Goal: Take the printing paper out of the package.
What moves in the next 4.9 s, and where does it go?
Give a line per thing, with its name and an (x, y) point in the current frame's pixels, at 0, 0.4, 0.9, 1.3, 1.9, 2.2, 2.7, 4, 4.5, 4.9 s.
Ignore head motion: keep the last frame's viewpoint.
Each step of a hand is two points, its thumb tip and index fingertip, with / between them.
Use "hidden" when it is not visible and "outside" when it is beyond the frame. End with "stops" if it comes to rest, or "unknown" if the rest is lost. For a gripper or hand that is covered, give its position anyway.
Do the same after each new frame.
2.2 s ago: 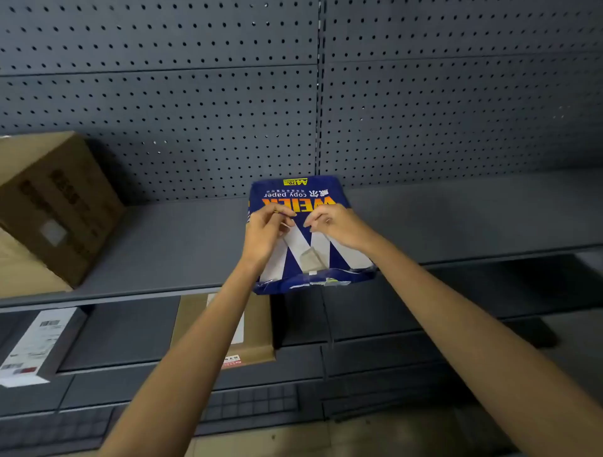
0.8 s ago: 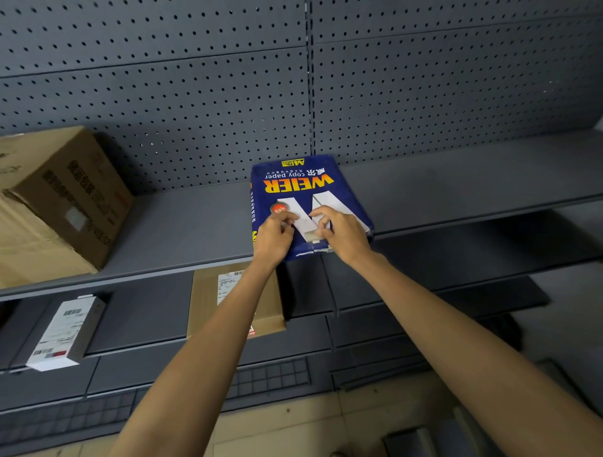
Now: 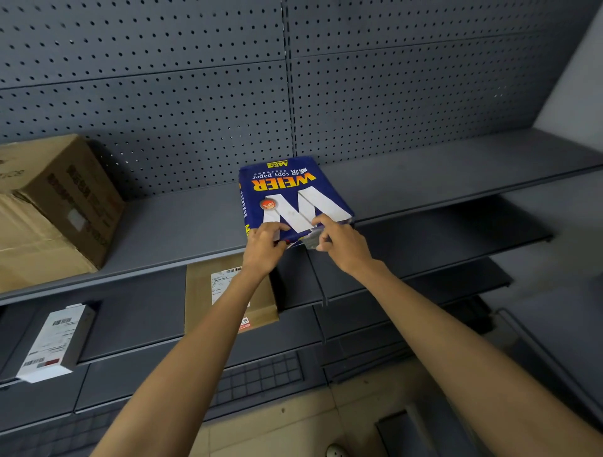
white printing paper: hidden hidden hidden hidden hidden hidden hidden (312, 245) (313, 265) (311, 269)
left hand: (283, 242)/(285, 228) (279, 250)/(286, 227) (281, 248)/(286, 228) (275, 234)/(284, 220) (295, 235)/(296, 223) (296, 234)/(296, 224) (295, 233)/(296, 224) (295, 257)/(297, 254) (301, 287)/(303, 288) (283, 283)/(265, 276)
right hand: (324, 243)/(315, 225) (323, 269)/(320, 250) (325, 221)/(322, 219) (308, 236)/(300, 235) (319, 230)/(301, 219) (312, 230)/(303, 219) (312, 229)/(303, 220) (326, 249)/(327, 249) (343, 267)/(346, 253) (342, 269)/(357, 260)

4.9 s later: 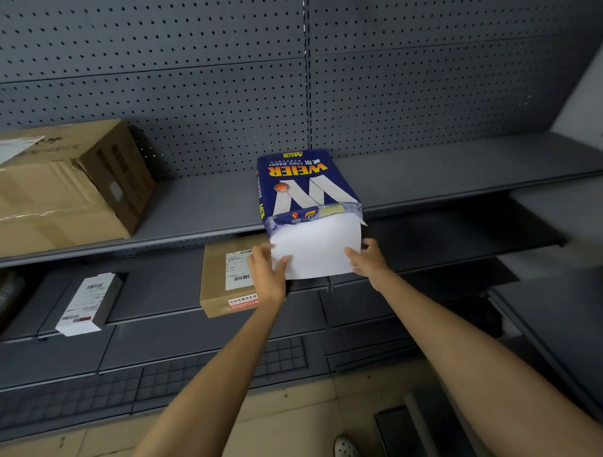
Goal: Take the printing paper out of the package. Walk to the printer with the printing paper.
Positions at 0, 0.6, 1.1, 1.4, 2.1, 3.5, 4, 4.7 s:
white printing paper: (317, 247) (319, 249) (321, 270) (318, 285) (281, 333) outside outside outside
left hand: (289, 256)/(275, 249) (281, 234)/(281, 247) (283, 272)/(277, 271) (280, 300)/(275, 292) (236, 366)/(236, 358) outside unknown
right hand: (345, 250)/(360, 243) (352, 229)/(353, 239) (358, 263)/(362, 271) (358, 283)/(362, 292) (321, 328)/(327, 334) outside outside outside

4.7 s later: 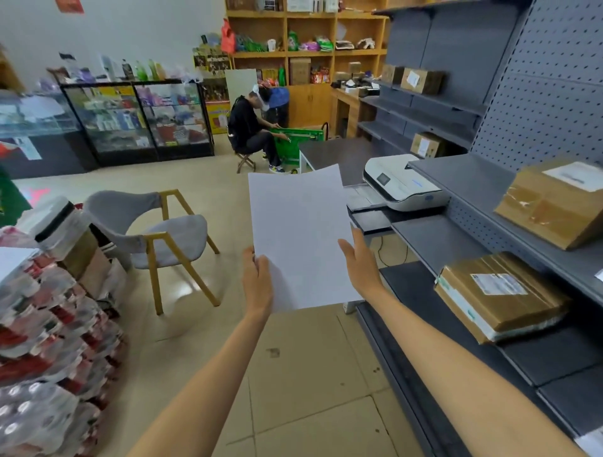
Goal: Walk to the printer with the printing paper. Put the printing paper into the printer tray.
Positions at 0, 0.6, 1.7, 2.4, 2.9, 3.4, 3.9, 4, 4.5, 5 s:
white printing paper: (303, 239) (294, 210) (285, 163) (321, 146) (347, 144) (353, 156) (342, 181) (341, 183) (334, 191) (335, 190)
left hand: (261, 260)/(266, 254) (262, 224)/(265, 220) (261, 168)/(264, 166) (300, 149)/(303, 148) (328, 144)/(331, 144) (336, 152)/(341, 152) (330, 175)/(336, 177) (330, 177)/(336, 178) (324, 181)/(327, 184) (326, 181)/(332, 180)
right hand: (341, 239)/(343, 238) (322, 209)/(324, 211) (303, 164)/(304, 162) (337, 147)/(339, 151) (361, 147)/(362, 149) (362, 162)/(362, 164) (347, 185)/(347, 190) (346, 188)/(345, 191) (339, 196)/(343, 201) (339, 198)/(352, 201)

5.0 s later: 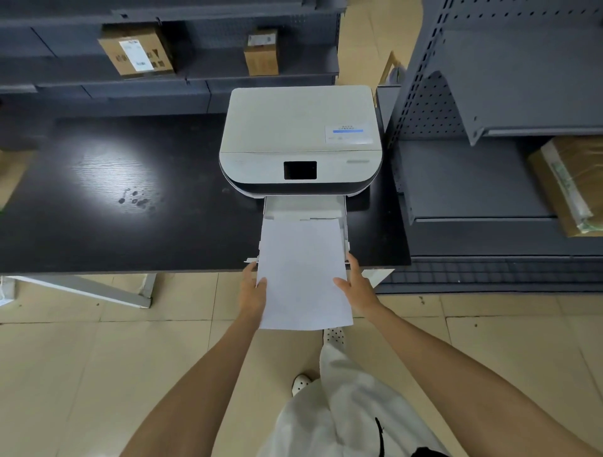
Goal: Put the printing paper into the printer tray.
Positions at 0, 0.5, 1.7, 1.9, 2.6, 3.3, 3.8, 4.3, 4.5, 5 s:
white printing paper: (303, 274) (301, 265) (306, 268) (305, 266) (309, 251) (309, 234) (308, 224) stops
left hand: (263, 282)/(259, 264) (260, 271)/(251, 249) (265, 281)/(267, 260) (264, 277)/(266, 258) (269, 260)/(267, 239) (271, 237)/(263, 217) (270, 223)/(259, 204) (265, 219)/(258, 203) (265, 217)/(263, 212) (264, 216)/(263, 221)
right hand: (336, 278)/(347, 253) (331, 275)/(337, 247) (345, 274)/(344, 251) (345, 271)/(339, 249) (349, 254)/(353, 229) (347, 232)/(341, 211) (346, 215)/(338, 199) (349, 208)/(350, 206) (350, 211)/(354, 216) (344, 214)/(350, 218)

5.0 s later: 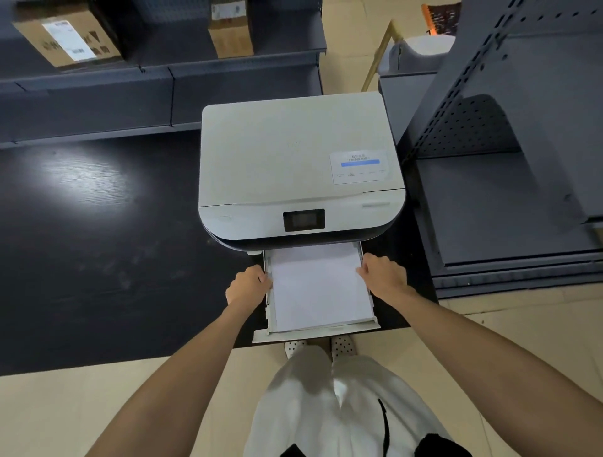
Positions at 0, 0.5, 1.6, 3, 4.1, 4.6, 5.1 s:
printer paper tray: (318, 297) (311, 298) (302, 302) (322, 352) (320, 353) (312, 329) (304, 307)
left hand: (265, 277)/(263, 282) (265, 275)/(263, 282) (258, 275)/(258, 283) (292, 333)/(282, 324) (281, 334)/(277, 297) (281, 323)/(280, 282) (281, 307)/(282, 264)
right hand: (360, 264)/(367, 268) (367, 262)/(370, 268) (370, 266)/(367, 273) (344, 332)/(338, 323) (360, 326)/(343, 308) (360, 315)/(341, 294) (358, 301)/(340, 277)

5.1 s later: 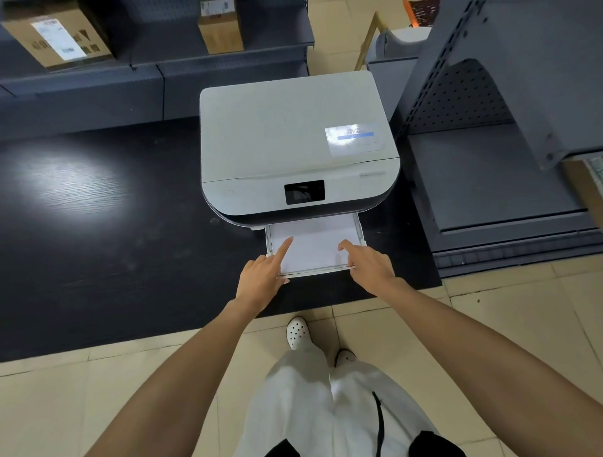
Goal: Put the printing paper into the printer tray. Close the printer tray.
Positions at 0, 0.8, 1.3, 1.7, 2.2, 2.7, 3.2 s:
printer paper tray: (315, 251) (311, 238) (310, 230) (309, 223) (307, 217) stops
left hand: (287, 277)/(286, 235) (281, 254)/(289, 208) (278, 243)/(285, 191) (277, 237)/(285, 180) (276, 230)/(286, 175) stops
right hand: (361, 267)/(341, 246) (359, 239)/(330, 193) (355, 229)/(331, 177) (353, 220)/(327, 169) (352, 213)/(324, 164) (350, 212)/(324, 165) (347, 213)/(324, 162)

